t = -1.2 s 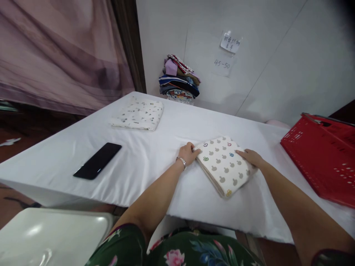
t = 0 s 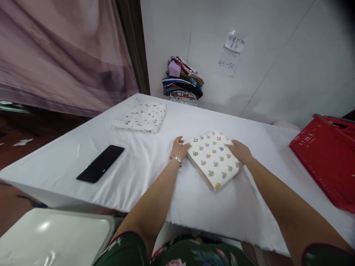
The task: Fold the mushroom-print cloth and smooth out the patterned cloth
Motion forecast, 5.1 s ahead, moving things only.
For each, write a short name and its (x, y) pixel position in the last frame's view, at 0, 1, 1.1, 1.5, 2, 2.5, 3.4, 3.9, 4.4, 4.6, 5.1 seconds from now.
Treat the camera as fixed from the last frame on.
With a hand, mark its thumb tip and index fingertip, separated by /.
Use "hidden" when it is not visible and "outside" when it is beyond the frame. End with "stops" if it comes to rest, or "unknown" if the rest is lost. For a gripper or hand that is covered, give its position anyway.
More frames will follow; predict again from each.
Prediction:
folded cream mushroom-print cloth: (214, 158) (217, 156) (217, 156) (216, 156) (217, 157) (214, 156) (212, 160) (214, 159) (218, 161) stops
left hand: (188, 144)/(182, 137) (189, 145)/(185, 139) (189, 144)/(185, 139) (188, 144)/(185, 138) (205, 155)/(204, 145) (205, 156)/(202, 147) unknown
right hand: (229, 145)/(232, 141) (212, 184)/(208, 170) (214, 184)/(208, 171) (212, 186)/(208, 171) (214, 175)/(214, 162) (234, 157)/(235, 151) (219, 138)/(222, 135) (224, 141)/(225, 140) (229, 145)/(232, 148) (233, 149)/(236, 154) (226, 134)/(226, 141)

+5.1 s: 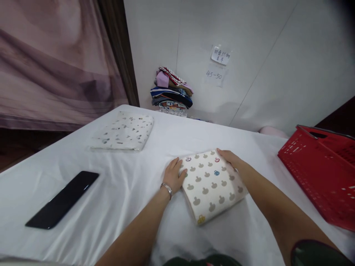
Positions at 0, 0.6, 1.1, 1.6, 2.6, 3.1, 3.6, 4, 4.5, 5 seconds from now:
right hand: (217, 150)/(217, 155) (216, 150)/(216, 156) (216, 150)/(216, 153) (198, 166)/(197, 154) (211, 159)/(213, 151) (197, 167)/(199, 154) (194, 170)/(193, 157) (227, 161)/(228, 157) (239, 176)/(238, 173) (239, 177)/(235, 176)

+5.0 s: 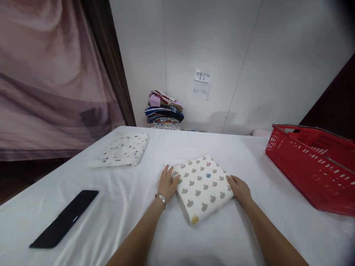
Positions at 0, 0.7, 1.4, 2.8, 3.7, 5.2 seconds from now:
left hand: (177, 176)/(173, 168) (193, 213)/(184, 204) (194, 218)/(183, 202) (186, 196)/(174, 190) (186, 181)/(187, 184) (172, 173)/(173, 179)
right hand: (228, 177)/(226, 177) (232, 181)/(229, 181) (233, 185)/(233, 186) (231, 180)/(231, 181) (230, 180)/(230, 174) (224, 184)/(225, 174)

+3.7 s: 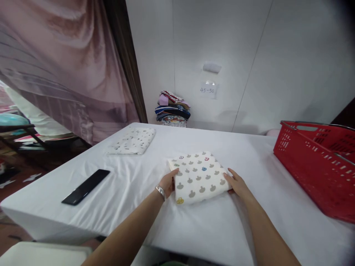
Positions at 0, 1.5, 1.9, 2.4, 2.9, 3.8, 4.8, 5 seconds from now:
left hand: (180, 169)/(182, 173) (170, 163)/(171, 168) (170, 166)/(173, 174) (171, 161)/(172, 165) (170, 169)/(171, 175) (167, 191)/(162, 194) (164, 187)/(163, 193) (167, 179)/(163, 189)
right hand: (225, 173)/(227, 169) (217, 176)/(221, 168) (217, 175)/(221, 168) (218, 174)/(224, 164) (217, 178)/(223, 168) (221, 195)/(227, 197) (220, 192)/(226, 196) (218, 183)/(225, 193)

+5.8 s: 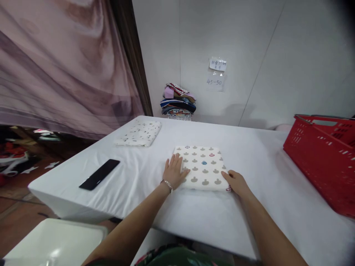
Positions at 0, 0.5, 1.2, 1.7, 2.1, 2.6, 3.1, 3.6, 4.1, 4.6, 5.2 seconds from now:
left hand: (186, 170)/(181, 159) (189, 171)/(183, 161) (188, 171)/(183, 161) (193, 160)/(186, 152) unknown
right hand: (223, 172)/(231, 181) (221, 167)/(226, 176) (217, 155)/(219, 160) (216, 147)/(219, 154) (215, 148)/(218, 154) (215, 148)/(217, 153) (197, 154)/(202, 146) (199, 155)/(205, 148) (203, 157)/(208, 151) (205, 167)/(208, 161) (189, 156)/(193, 148)

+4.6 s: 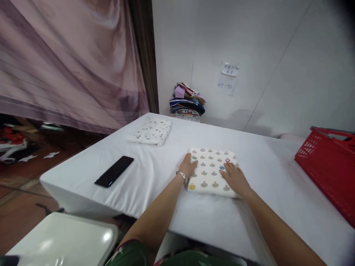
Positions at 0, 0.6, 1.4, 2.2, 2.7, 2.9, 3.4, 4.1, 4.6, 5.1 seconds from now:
left hand: (196, 161)/(191, 154) (192, 160)/(187, 158) (196, 161)/(195, 164) (195, 163)/(191, 160) (192, 163)/(187, 157) stops
right hand: (222, 171)/(223, 164) (205, 158)/(208, 150) (200, 154)/(201, 149) (195, 162)/(194, 156) (217, 185)/(218, 173) (237, 191)/(238, 179) (230, 195)/(232, 179) (191, 177)/(193, 164) (203, 162)/(204, 154) (220, 162)/(222, 156)

